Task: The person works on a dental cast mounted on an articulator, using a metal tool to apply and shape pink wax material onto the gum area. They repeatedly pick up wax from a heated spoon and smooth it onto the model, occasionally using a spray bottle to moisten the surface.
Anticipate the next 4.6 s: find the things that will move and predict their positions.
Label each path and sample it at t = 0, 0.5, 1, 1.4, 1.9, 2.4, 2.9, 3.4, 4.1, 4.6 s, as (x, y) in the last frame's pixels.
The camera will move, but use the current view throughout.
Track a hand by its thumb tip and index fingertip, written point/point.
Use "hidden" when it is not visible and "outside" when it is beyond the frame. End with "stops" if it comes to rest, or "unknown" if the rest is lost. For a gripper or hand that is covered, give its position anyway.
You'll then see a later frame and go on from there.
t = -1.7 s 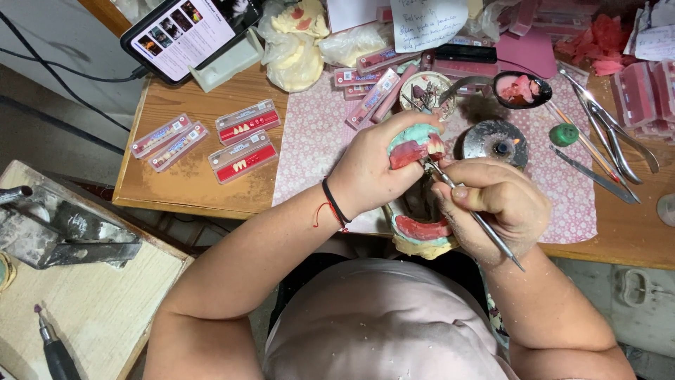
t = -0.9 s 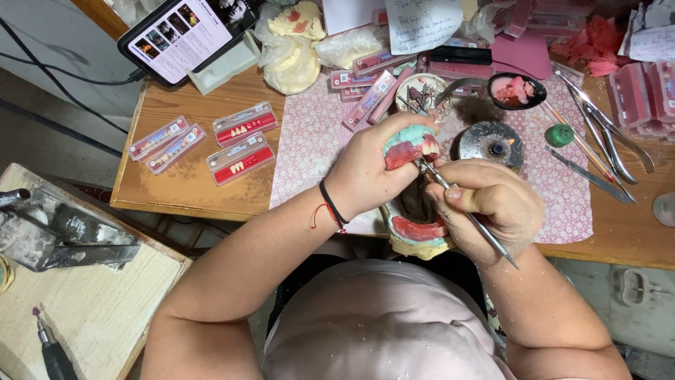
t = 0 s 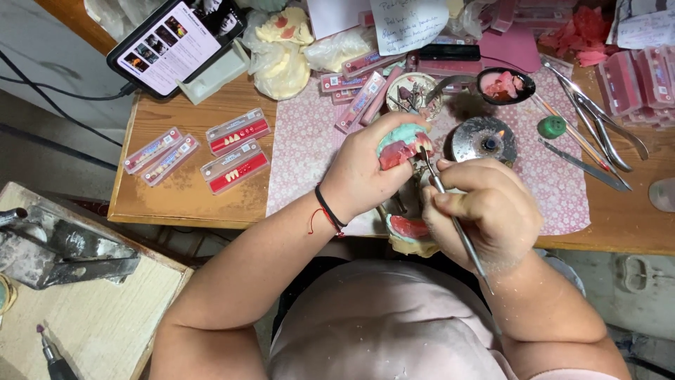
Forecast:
metal wax carving tool: (455, 218) (448, 220) (445, 222) (444, 223) (452, 222) (465, 210) (464, 203) (459, 202) (439, 180) (591, 116)
left hand: (402, 162)/(427, 119) (403, 161)/(426, 117) (402, 160)/(425, 118) (409, 159)/(425, 120) (403, 162)/(425, 121) (405, 161)/(422, 125) (404, 159)/(424, 119) (400, 163)/(422, 120) (420, 163)/(423, 119) (407, 164)/(426, 124)
right hand: (419, 193)/(435, 199) (410, 188)/(427, 198) (413, 187)/(425, 203) (409, 188)/(421, 205) (414, 188)/(432, 205) (423, 180)/(454, 201) (417, 178)/(442, 190) (415, 181)/(437, 190) (405, 173)/(407, 182) (537, 92)/(578, 93)

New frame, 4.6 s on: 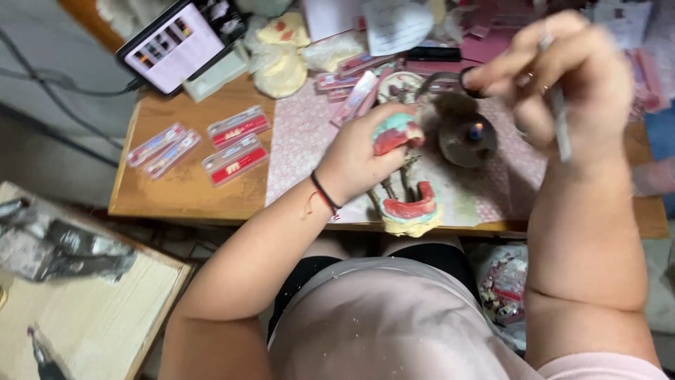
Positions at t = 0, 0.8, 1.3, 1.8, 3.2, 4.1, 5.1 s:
articulator with dental casts: (404, 174) (406, 177) (408, 175) (410, 182) (409, 200) (408, 199) (401, 201)
metal wax carving tool: (557, 100) (560, 97) (521, 158) stops
plastic squeeze bottle with nozzle: (656, 176) (656, 176) (656, 176) (656, 176) (483, 218) (482, 220) (671, 182)
left hand: (399, 152)/(415, 114) (400, 157)/(401, 119) (402, 152)/(391, 124) (422, 150)/(425, 120) (461, 190)/(460, 170) (459, 190)/(436, 171) (449, 190)/(436, 174)
right hand: (510, 79)/(543, 79) (574, 87)/(575, 60) (524, 159)/(519, 150) (635, 181)/(656, 212) (493, 232)/(514, 189) (492, 232)/(510, 192) outside

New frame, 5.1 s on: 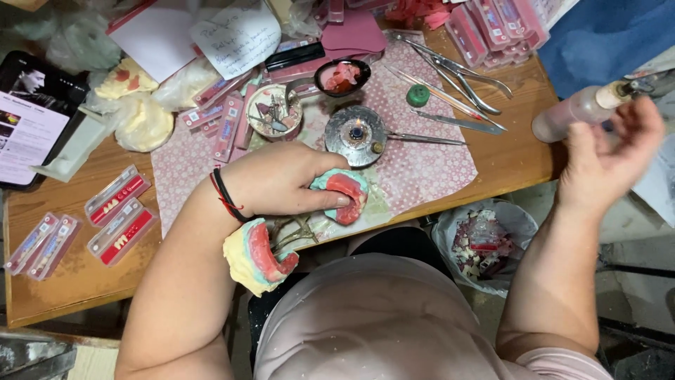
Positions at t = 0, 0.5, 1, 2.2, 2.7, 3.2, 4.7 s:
flat metal scalpel: (459, 121) (445, 120) (447, 125) (372, 183) (372, 184) (372, 182) (375, 188)
left hand: (340, 201)/(327, 186) (344, 198)/(353, 174) (339, 199)/(345, 179) (342, 208)/(339, 196) (341, 210)/(346, 200) stops
right hand: (577, 123)/(638, 104) (461, 125)/(455, 125) (463, 128)/(454, 128) (373, 204)/(404, 179) (371, 203)/(407, 171) (371, 203)/(406, 167) (377, 203)/(413, 171)

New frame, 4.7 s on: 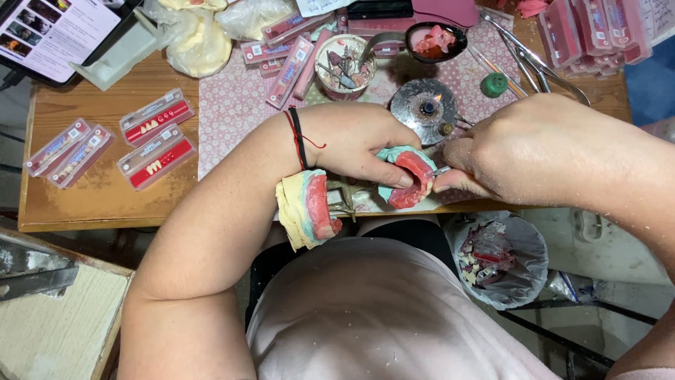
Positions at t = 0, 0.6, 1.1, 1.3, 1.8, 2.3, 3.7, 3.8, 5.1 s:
plastic squeeze bottle with nozzle: (660, 130) (660, 130) (660, 130) (660, 130) (660, 130) (660, 130) (660, 130) (660, 130) (621, 165)
flat metal scalpel: (443, 170) (443, 172) (443, 172) (444, 171) (444, 172) hidden (645, 283) (651, 279) (560, 150)
left hand: (403, 183)/(409, 173) (404, 185)/(408, 173) (406, 185)/(402, 171) (405, 185)/(403, 173) (406, 184)/(404, 173) (406, 186)/(402, 173) (402, 179)/(402, 166) (402, 179)/(396, 170) (414, 182)/(396, 162)
right hand: (440, 186)/(486, 160) (444, 185)/(487, 168) (442, 185)/(488, 165) (443, 184)/(485, 164) (443, 186)/(484, 169) (441, 186)/(482, 176) (626, 272)/(643, 305) (637, 279)/(633, 287) (587, 173)/(660, 157)

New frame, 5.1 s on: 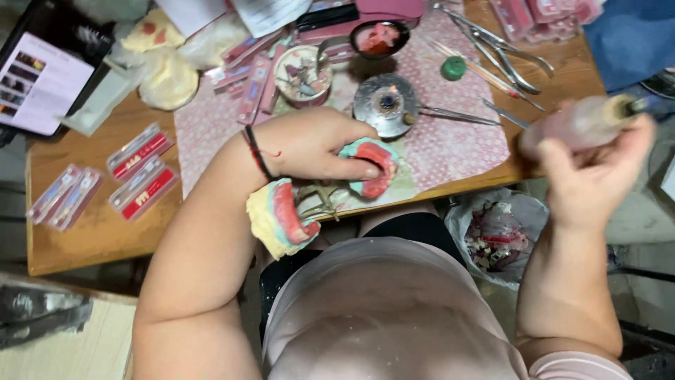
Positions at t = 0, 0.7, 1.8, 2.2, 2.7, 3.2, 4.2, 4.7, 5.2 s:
plastic squeeze bottle with nozzle: (578, 125) (432, 195) (624, 97) (617, 96) stops
flat metal scalpel: (508, 115) (508, 115) (508, 115) (513, 115) (513, 120) (512, 117) (400, 152) (400, 152) (404, 157)
left hand: (373, 174)/(356, 158) (377, 176)/(381, 150) (368, 174)/(356, 164) (371, 179)/(363, 159) (372, 182)/(350, 161) (373, 182)/(353, 160) (366, 181)/(366, 166) (367, 182)/(371, 170) (367, 182)/(372, 169)
right hand: (546, 138)/(610, 110) (424, 219)/(434, 171) (608, 110)/(648, 84) (527, 124)/(524, 117) (535, 137)/(527, 122) (537, 135)/(527, 118) (389, 178)/(443, 134) (390, 180)/(455, 133) (399, 178)/(446, 135)

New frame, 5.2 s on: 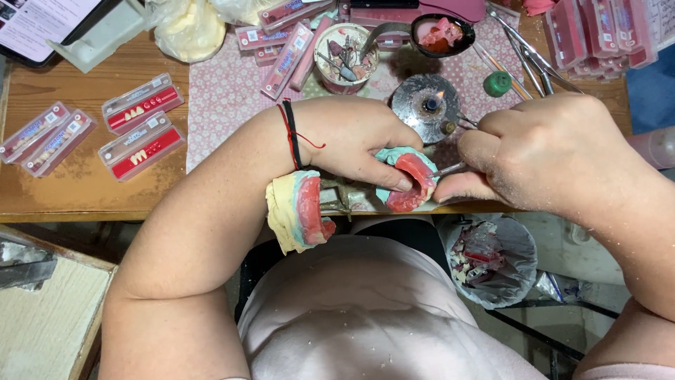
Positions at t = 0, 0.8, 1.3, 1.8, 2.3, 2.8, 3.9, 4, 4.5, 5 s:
articulator with dental casts: (344, 196) (344, 197) (344, 196) (345, 197) (345, 198) (346, 197) (342, 156) (338, 151) (336, 137) (343, 139)
flat metal scalpel: (450, 170) (450, 174) (450, 176) (449, 178) (451, 178) (453, 171) (610, 295) (631, 274) (616, 237) (587, 163)
left hand: (405, 188)/(407, 175) (405, 188)/(405, 175) (403, 187)/(402, 174) (405, 188)/(404, 175) (407, 188)/(403, 175) (406, 188)/(407, 171) (370, 109)/(380, 81) (359, 95)/(362, 72) (326, 71)/(324, 54) (326, 85)/(308, 45)
right hand: (435, 190)/(494, 155) (435, 193)/(494, 167) (434, 195)/(499, 172) (441, 191)/(501, 181) (441, 196)/(492, 192) (455, 171)/(505, 184) (601, 301)/(600, 292) (616, 269)/(616, 259) (536, 123)/(537, 119) (363, 233)/(396, 151)

